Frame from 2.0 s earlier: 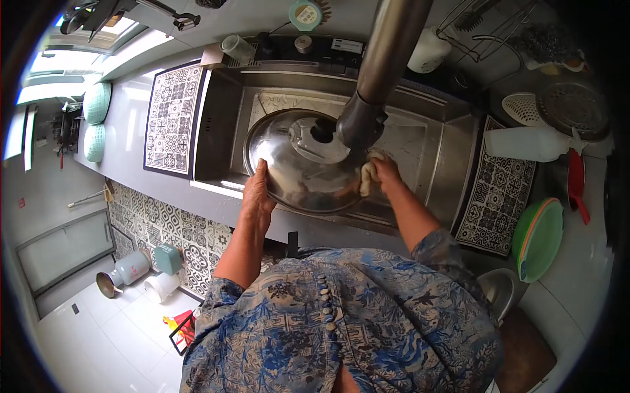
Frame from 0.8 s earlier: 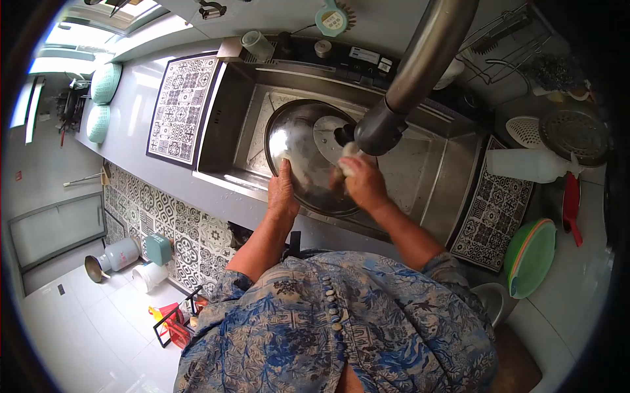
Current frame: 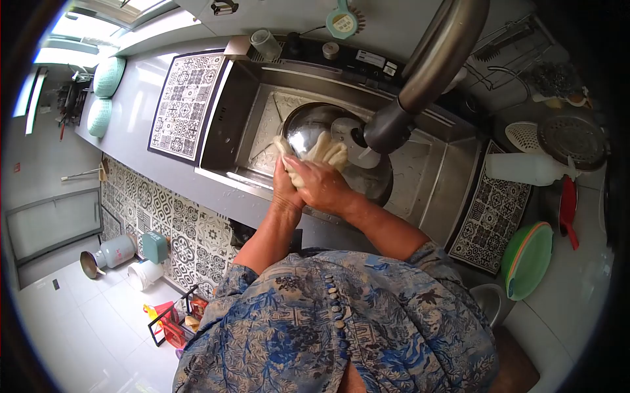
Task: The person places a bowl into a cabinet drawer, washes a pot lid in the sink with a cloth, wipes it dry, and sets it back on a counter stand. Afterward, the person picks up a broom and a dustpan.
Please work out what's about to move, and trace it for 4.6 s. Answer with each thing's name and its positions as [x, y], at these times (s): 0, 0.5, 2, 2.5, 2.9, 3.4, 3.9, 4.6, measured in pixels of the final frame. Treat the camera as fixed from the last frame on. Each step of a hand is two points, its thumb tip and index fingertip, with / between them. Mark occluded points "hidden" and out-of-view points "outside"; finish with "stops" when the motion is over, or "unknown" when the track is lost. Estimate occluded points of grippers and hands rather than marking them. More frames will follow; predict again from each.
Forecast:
steel pot lid with black handle: [338, 157] [331, 158] [338, 169] [294, 156] [287, 162] [287, 161] [283, 158] [283, 158]
cream dishcloth: [315, 155] [375, 193] [386, 163] [357, 109] [363, 109] [376, 151] [351, 173] [382, 179]
left hand: [278, 153]/[301, 147] [276, 157]/[295, 153] [288, 168]/[305, 166] [265, 180]/[276, 176] [259, 196]/[264, 194] [248, 192]/[248, 191] [348, 149]/[371, 161] [384, 174]/[388, 155]
right hand: [304, 184]/[292, 163] [386, 192]/[386, 175] [391, 143]/[391, 133] [376, 91]/[370, 89] [381, 91]/[364, 90] [394, 124]/[383, 124] [375, 154]/[364, 149] [421, 160]/[392, 138]

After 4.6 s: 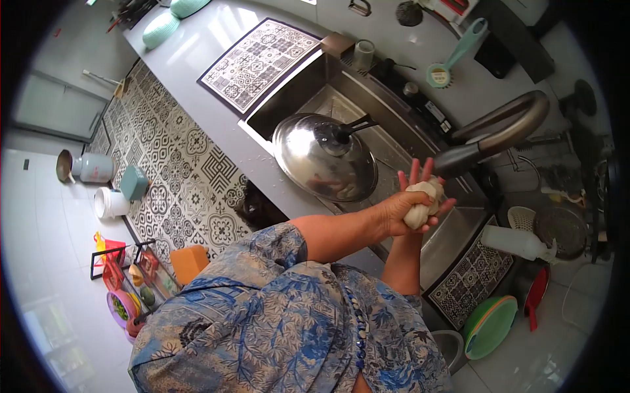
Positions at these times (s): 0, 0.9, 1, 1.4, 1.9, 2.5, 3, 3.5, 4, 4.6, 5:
cream dishcloth: [422, 201] [416, 186] [415, 185] [419, 198] [412, 192] [402, 197] [392, 203] [309, 209] [336, 236] [401, 293] [353, 239]
left hand: [431, 196]/[435, 184] [413, 197]/[415, 179] [409, 193]/[410, 177] [426, 210]/[426, 208] [411, 214]/[412, 208] [396, 200]/[393, 189] [373, 199]/[377, 210] [293, 189]/[302, 185] [323, 225]/[332, 217] [287, 166]/[287, 158] [279, 140]/[267, 134]
right hand: [453, 199]/[442, 173] [428, 165]/[428, 164] [438, 164]/[434, 163] [453, 191]/[437, 168] [418, 171]/[416, 166] [413, 181]/[411, 178] [415, 217]/[409, 201] [349, 237]/[363, 221] [330, 258]/[343, 239] [393, 286]/[401, 280] [338, 236]/[346, 226]

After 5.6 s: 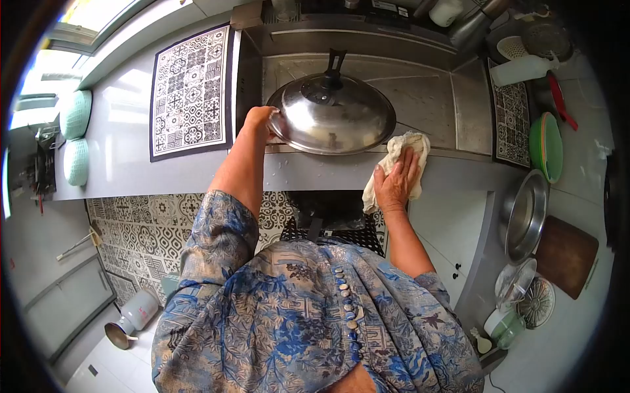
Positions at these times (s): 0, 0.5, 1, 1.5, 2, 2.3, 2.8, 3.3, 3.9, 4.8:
steel pot lid with black handle: [332, 113] [320, 84] [246, 57] [227, 60] [294, 103] [317, 104] [310, 108] [258, 87] [269, 95] [238, 118]
cream dishcloth: [401, 165] [377, 166] [259, 164] [250, 167] [437, 146] [425, 88] [246, 37] [226, 157] [294, 118] [334, 78]
left hand: [279, 107]/[276, 113] [289, 70]/[296, 68] [157, 70]/[171, 56] [142, 101]/[155, 77] [262, 134]/[263, 112] [327, 133]/[314, 108] [336, 183]/[331, 136] [284, 179]/[254, 141] [307, 194]/[289, 166] [247, 218]/[236, 184]
right hand: [379, 169]/[404, 149] [362, 161]/[379, 146] [255, 162]/[247, 146] [256, 188]/[245, 169] [453, 149]/[457, 137] [447, 104]/[437, 82] [248, 35]/[251, 23] [259, 190]/[242, 132] [337, 76]/[330, 68] [350, 78]/[344, 65]

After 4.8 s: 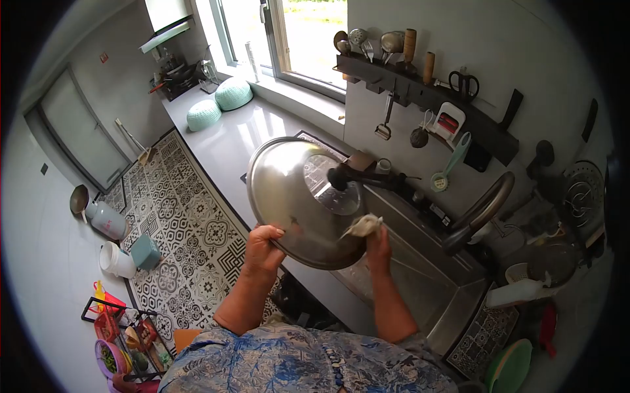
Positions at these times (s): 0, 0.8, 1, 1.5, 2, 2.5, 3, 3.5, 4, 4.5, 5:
steel pot lid with black handle: [308, 202] [298, 168] [309, 174] [276, 203] [310, 178] [275, 210] [292, 177] [254, 207] [253, 226] [241, 224] [193, 223]
cream dishcloth: [363, 227] [313, 243] [312, 242] [355, 255] [292, 243] [346, 268] [276, 248] [319, 227] [245, 203] [321, 200] [226, 215]
left hand: [275, 232]/[285, 218] [298, 245]/[304, 233] [299, 242]/[306, 234] [259, 241]/[274, 228] [306, 257]/[311, 243] [260, 245]/[276, 227] [292, 243]/[295, 234] [246, 235]/[250, 218] [242, 249]/[250, 230] [196, 249]/[207, 236] [155, 242]/[159, 229]
right hand: [369, 231]/[374, 225] [322, 225]/[311, 219] [322, 228]/[311, 224] [363, 229]/[349, 219] [318, 243]/[305, 240] [353, 235]/[337, 228] [310, 241]/[299, 235] [310, 237]/[320, 226] [245, 222]/[250, 201] [322, 208]/[322, 200] [233, 230]/[238, 218]

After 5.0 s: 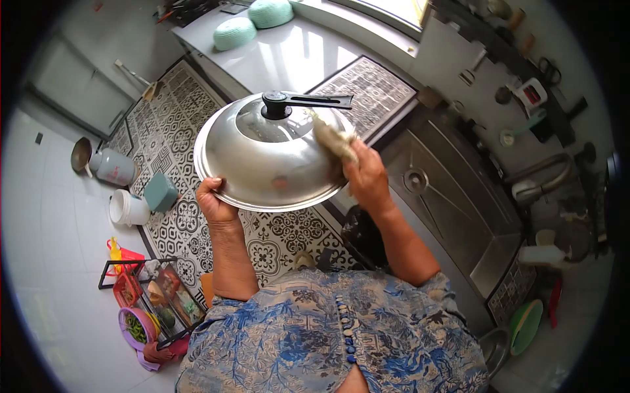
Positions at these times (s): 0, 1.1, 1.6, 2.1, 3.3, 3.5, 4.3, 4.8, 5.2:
steel pot lid with black handle: [274, 150] [173, 122] [146, 106] [113, 94] [143, 90] [139, 90] [132, 86] [138, 86] [139, 94]
cream dishcloth: [335, 140] [179, 87] [154, 78] [172, 120] [190, 78] [186, 62] [153, 92] [136, 91] [167, 78]
left hand: [216, 182]/[218, 162] [159, 146]/[165, 132] [134, 126]/[140, 114] [109, 113]/[111, 109] [132, 115]/[137, 112] [132, 114]/[135, 111] [127, 110]/[129, 106] [130, 111]/[132, 107] [130, 122]/[130, 117]
right hand: [347, 160]/[351, 144] [173, 97]/[174, 86] [157, 74]/[156, 73] [168, 111]/[173, 117] [187, 71]/[188, 76] [185, 54]/[185, 60] [158, 88]/[155, 86] [133, 100]/[132, 95] [169, 72]/[172, 73]

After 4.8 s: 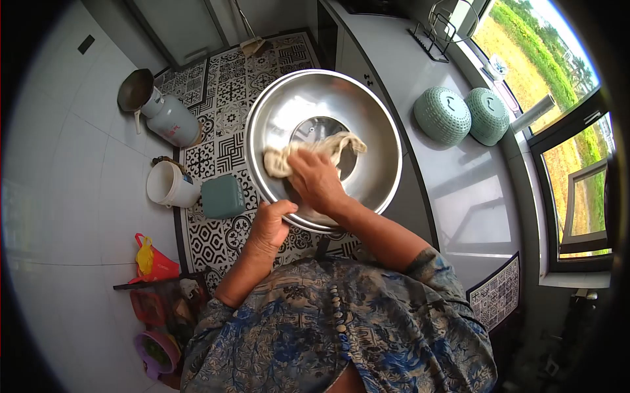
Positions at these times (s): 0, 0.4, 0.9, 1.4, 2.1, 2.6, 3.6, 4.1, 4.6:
steel pot lid with black handle: [323, 149] [306, 152] [355, 166] [331, 167] [412, 159] [399, 190] [456, 339] [407, 348] [312, 308]
cream dishcloth: [310, 154] [368, 157] [300, 163] [413, 231] [460, 350] [455, 379] outside outside [477, 388]
left hand: [292, 206]/[292, 188] [276, 210]/[273, 190] [307, 218]/[310, 200] [280, 209]/[285, 195] [373, 190]/[369, 176] [353, 224]/[356, 198] [420, 383]/[421, 350] [376, 382]/[380, 355] [285, 337]/[290, 321]
right hand: [299, 172]/[297, 155] [380, 154]/[377, 151] [304, 166]/[303, 166] [420, 242]/[415, 242] [452, 357]/[457, 357] [451, 379]/[450, 380] outside outside outside/[482, 391]

